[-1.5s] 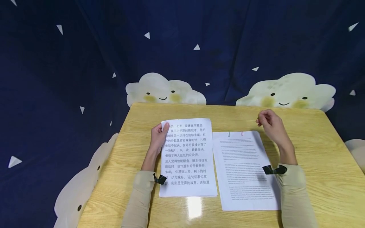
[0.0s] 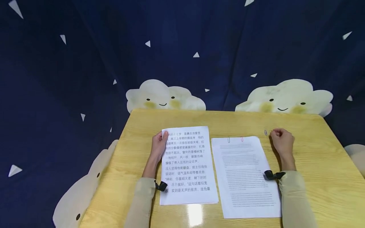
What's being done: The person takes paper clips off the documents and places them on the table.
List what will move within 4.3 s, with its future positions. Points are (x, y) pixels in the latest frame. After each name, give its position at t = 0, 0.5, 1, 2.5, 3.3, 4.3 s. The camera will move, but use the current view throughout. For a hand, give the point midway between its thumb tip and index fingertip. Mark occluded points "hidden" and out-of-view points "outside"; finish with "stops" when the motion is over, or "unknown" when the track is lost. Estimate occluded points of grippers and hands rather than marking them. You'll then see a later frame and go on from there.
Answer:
document with large Chinese text: (188, 164) (187, 164) (187, 163) (180, 157) stops
left hand: (171, 131) (170, 133) (170, 132) (169, 126) (212, 136) (222, 143)

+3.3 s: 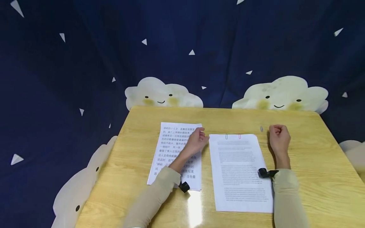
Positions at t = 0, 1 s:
left hand: (208, 133) (217, 139)

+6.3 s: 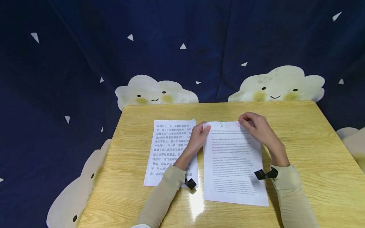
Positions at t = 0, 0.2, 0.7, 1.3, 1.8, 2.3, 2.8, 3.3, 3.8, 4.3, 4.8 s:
red paper clip: (239, 124) (239, 124) (242, 120) (241, 122) (242, 122) (247, 121) (252, 121) (256, 121) (260, 121) hidden hidden
right hand: (241, 121) (241, 120) (245, 118) (243, 120) (245, 120) (251, 120) (255, 118) (260, 118) (262, 120) (261, 125) (262, 128)

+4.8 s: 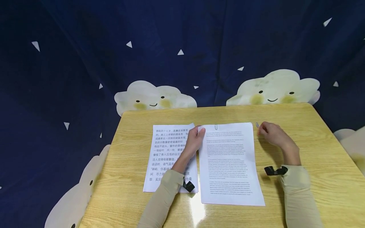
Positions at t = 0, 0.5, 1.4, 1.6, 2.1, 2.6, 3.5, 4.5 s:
right hand: (261, 130) (262, 133) (264, 136) (264, 135) (262, 134) (262, 134) (253, 124) (244, 123)

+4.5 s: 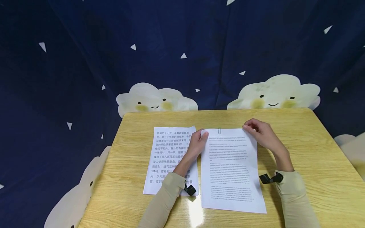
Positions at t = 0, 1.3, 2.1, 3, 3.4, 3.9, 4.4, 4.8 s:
document with small dense text: (232, 168) (234, 173) (236, 176) stops
green paper clip: (219, 131) (219, 131) (228, 137) stops
left hand: (211, 132) (215, 135) (218, 137) stops
right hand: (245, 127) (240, 132) (229, 135) stops

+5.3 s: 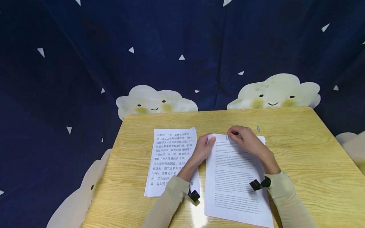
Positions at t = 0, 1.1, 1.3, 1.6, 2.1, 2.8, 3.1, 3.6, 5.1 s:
green paper clip: (228, 137) (227, 137) (228, 137) (228, 136) (227, 136) (227, 136) (227, 135) (228, 136) (232, 131)
right hand: (229, 135) (229, 134) (229, 135) (229, 134) (229, 134) (229, 134) (229, 133) (229, 134) (234, 130)

